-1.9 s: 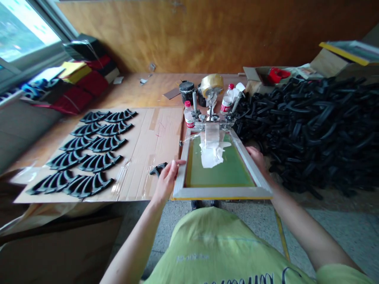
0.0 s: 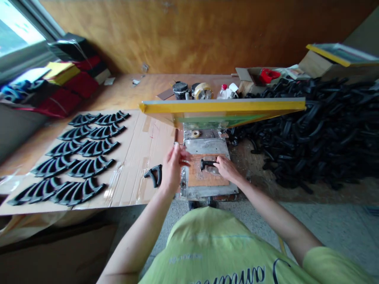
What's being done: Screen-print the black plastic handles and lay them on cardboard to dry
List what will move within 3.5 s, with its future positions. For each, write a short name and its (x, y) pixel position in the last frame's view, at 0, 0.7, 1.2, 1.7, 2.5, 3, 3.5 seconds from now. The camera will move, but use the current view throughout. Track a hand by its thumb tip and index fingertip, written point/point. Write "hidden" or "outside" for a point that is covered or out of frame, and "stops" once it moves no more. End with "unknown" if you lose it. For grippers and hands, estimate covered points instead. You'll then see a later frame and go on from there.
screen-printing frame with green mesh: (216, 115) (216, 115) (216, 115) (211, 163) (206, 165) (207, 164) (213, 116)
ink-covered wooden squeegee: (205, 135) (205, 135) (205, 135) (205, 135) (205, 135) (203, 147) hidden
black plastic handle: (209, 164) (180, 172) (142, 182) stops
black plastic handle: hidden (269, 161) (212, 165) hidden hidden hidden (207, 166)
right hand: (214, 164)/(215, 165) (266, 150)/(264, 150) (220, 166)/(211, 163) (237, 149)/(231, 147) (211, 170)/(210, 171) (205, 155)/(200, 146) (218, 159)/(222, 159)

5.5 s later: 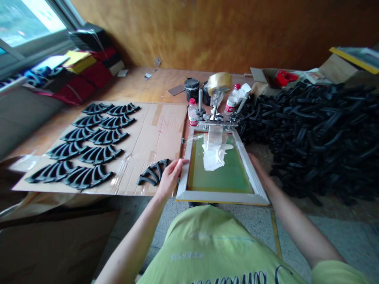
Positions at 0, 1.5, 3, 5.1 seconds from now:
screen-printing frame with green mesh: (219, 164) (221, 162) (241, 122) (241, 122)
bunch of nested black plastic handles: (159, 170) (159, 170) (155, 173) (149, 106)
left hand: (182, 160)/(188, 160) (182, 153)/(187, 156) (148, 181)/(152, 190) (157, 112)/(155, 110)
right hand: (243, 154)/(236, 157) (241, 130)/(241, 124) (274, 170)/(272, 167) unknown

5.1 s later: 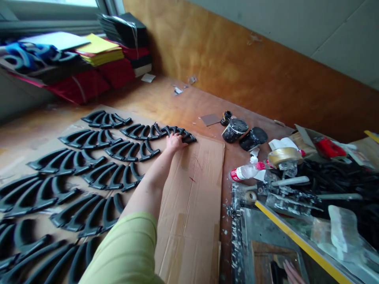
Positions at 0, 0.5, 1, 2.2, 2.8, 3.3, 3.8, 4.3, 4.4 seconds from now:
screen-printing frame with green mesh: (340, 245) (340, 245) (340, 245) (356, 251) outside outside (278, 268) (284, 274) (284, 275)
ink-covered wooden squeegee: (343, 229) (343, 229) (343, 229) (343, 229) (343, 229) (343, 229) (300, 260) (291, 251) (291, 251)
black plastic handle: hidden (280, 275) outside outside hidden hidden hidden hidden hidden
left hand: (187, 145)/(183, 139) (201, 159)/(198, 154) (235, 240)/(225, 228) (309, 268)/(283, 236) outside/(296, 270) outside/(259, 266) (250, 276)/(232, 244) (256, 282)/(236, 249) (256, 283)/(236, 250)

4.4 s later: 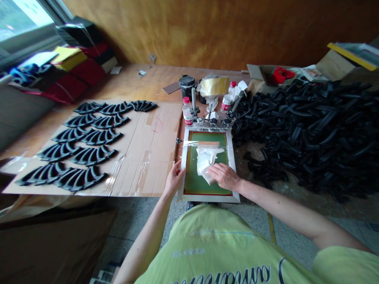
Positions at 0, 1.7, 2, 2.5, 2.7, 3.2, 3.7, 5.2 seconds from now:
screen-printing frame with green mesh: (208, 163) (222, 114) (222, 114) (222, 114) (222, 114) (220, 113) (214, 156) (211, 165)
ink-covered wooden squeegee: (208, 147) (208, 147) (208, 147) (208, 147) (208, 147) (208, 147) (208, 147) (209, 136)
black plastic handle: hidden (163, 170) (165, 179) stops
black plastic handle: hidden (251, 154) (241, 155) (230, 156) (209, 165) (212, 165) hidden hidden
left hand: (186, 168)/(182, 161) (166, 170)/(161, 177) (168, 155)/(164, 162) (169, 146)/(171, 152) (158, 120)/(165, 124) (158, 108)/(170, 123) (170, 145)/(177, 151) (177, 161)/(180, 159)
right hand: (213, 171)/(208, 172) (248, 158)/(247, 158) (242, 158)/(240, 154) (228, 162)/(230, 156) (214, 167)/(209, 161) (226, 153)/(231, 147) (247, 142)/(245, 139) (220, 135)/(221, 124)

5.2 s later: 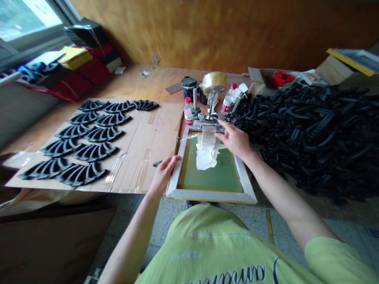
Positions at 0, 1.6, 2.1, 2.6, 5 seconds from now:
screen-printing frame with green mesh: (210, 163) (226, 112) (221, 135) (207, 163) (229, 113)
ink-covered wooden squeegee: (209, 135) hidden (211, 115) (206, 145) hidden
black plastic handle: hidden (233, 158) (209, 163) hidden (145, 171)
left hand: (177, 158)/(180, 157) (157, 148)/(161, 154) (160, 124)/(177, 129) (184, 170)/(180, 162) (151, 168)/(150, 175)
right hand: (219, 134)/(221, 123) (233, 162)/(232, 157) (214, 166)/(211, 161) (209, 151)/(208, 143) (234, 162)/(233, 157)

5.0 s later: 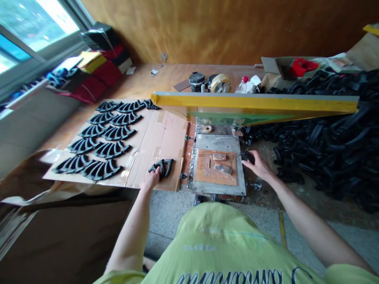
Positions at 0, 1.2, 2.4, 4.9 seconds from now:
screen-printing frame with green mesh: (240, 110) hidden (231, 137) (223, 155)
ink-covered wooden squeegee: hidden (216, 145) (218, 123) (218, 123)
black plastic handle: (248, 157) hidden (220, 164) (220, 164)
right hand: (244, 162)/(244, 156) (214, 152)/(214, 147) (241, 138)/(243, 143) unknown

